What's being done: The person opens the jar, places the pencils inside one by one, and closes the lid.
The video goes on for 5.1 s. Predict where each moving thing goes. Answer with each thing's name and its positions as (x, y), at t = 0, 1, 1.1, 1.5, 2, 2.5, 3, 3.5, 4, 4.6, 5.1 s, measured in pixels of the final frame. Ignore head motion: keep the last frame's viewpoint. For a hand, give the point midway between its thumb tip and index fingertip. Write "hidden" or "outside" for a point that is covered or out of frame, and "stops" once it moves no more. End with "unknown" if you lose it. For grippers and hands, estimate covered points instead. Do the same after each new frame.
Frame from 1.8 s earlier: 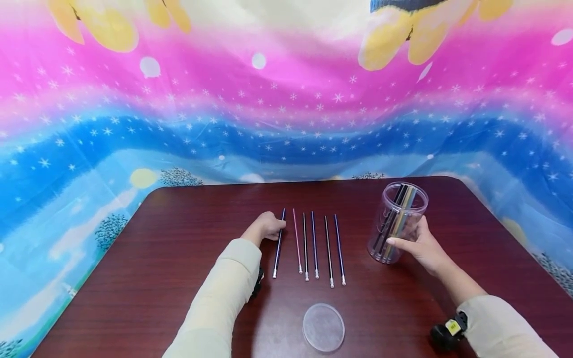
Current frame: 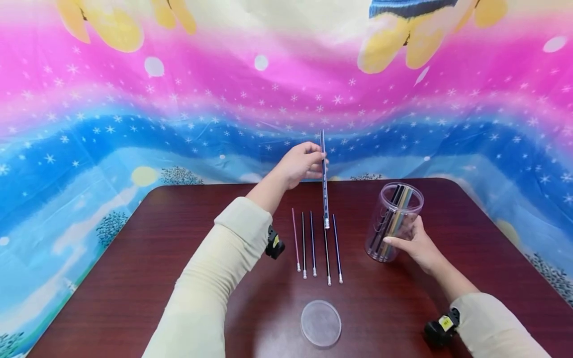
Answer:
blue pencil with white eraser: (325, 180) (373, 146) (376, 146) (389, 152) (401, 170) (398, 180) (400, 187) (395, 194) (391, 212) hidden hidden
left hand: (328, 153) (372, 121) (376, 121) (390, 129) (403, 149) (402, 163) (406, 168) (400, 174) (395, 184) (385, 185) (368, 192)

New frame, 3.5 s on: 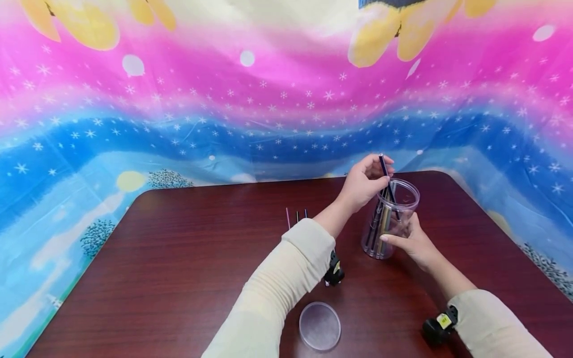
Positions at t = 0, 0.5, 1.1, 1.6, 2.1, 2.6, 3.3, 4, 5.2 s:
blue pencil with white eraser: (390, 192) (386, 210) hidden hidden hidden hidden hidden hidden hidden
left hand: (395, 171) (390, 181) (380, 183) (363, 190) (336, 197) (311, 207) (292, 223) (292, 227) (285, 218)

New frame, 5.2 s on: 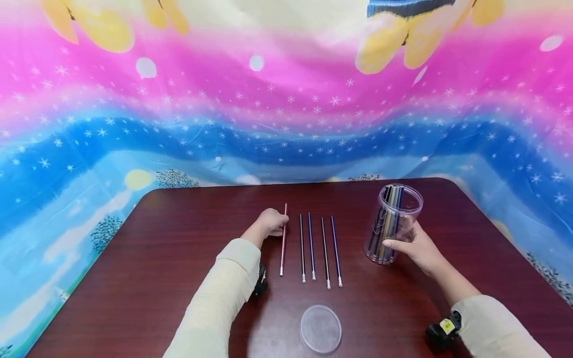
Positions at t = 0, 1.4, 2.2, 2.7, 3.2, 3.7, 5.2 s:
red pencil with white eraser: (284, 240) (330, 186) (369, 150) (381, 149) (388, 161) (391, 171) (384, 212)
left hand: (289, 220) (334, 159) (368, 119) (386, 123) (398, 139) (405, 150) (387, 182)

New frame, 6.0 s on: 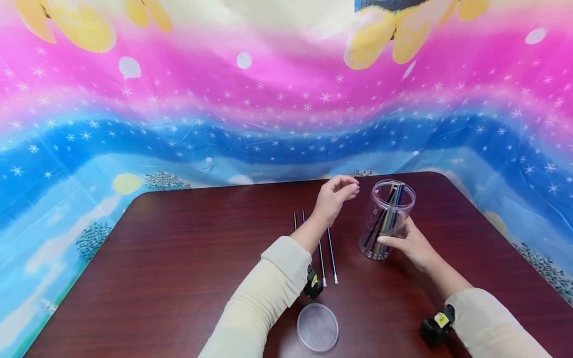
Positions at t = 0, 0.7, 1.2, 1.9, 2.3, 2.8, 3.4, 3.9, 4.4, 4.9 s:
black pencil with white eraser: (297, 245) (297, 245) (297, 245) (297, 245) (297, 245) (297, 245) (292, 247) (290, 247) (286, 241) (297, 219)
left hand: (360, 184) (337, 197) (316, 206) (300, 220) (298, 226) (300, 227) (296, 226) (293, 223) (294, 213) (299, 189)

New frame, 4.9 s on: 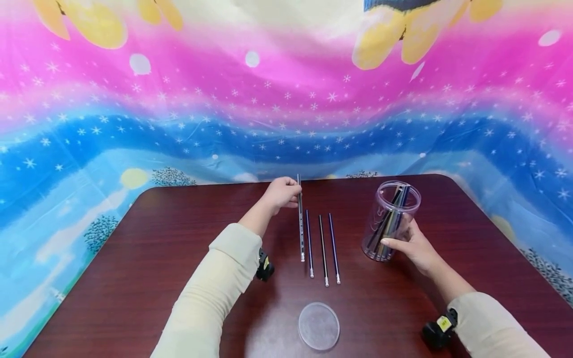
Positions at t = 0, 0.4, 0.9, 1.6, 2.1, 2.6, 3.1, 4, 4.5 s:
black pencil with white eraser: (301, 218) (316, 201) (326, 180) (348, 154) (360, 154) (372, 164) (383, 180) (388, 205) hidden
left hand: (304, 189) (316, 171) (322, 147) (332, 123) (350, 127) (367, 138) (382, 155) (388, 186) (376, 187)

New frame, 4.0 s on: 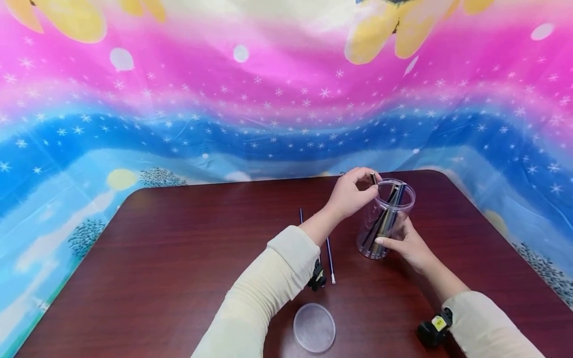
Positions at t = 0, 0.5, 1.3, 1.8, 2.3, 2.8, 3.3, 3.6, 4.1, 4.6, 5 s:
blue pencil with white eraser: (304, 243) (304, 243) (304, 243) (304, 243) (304, 243) (304, 243) (304, 243) (296, 243) (296, 241) (301, 234) (311, 218)
left hand: (382, 184) (371, 185) (343, 200) (319, 213) (307, 223) (305, 230) (306, 230) (304, 228) (303, 226) (305, 213) (315, 194)

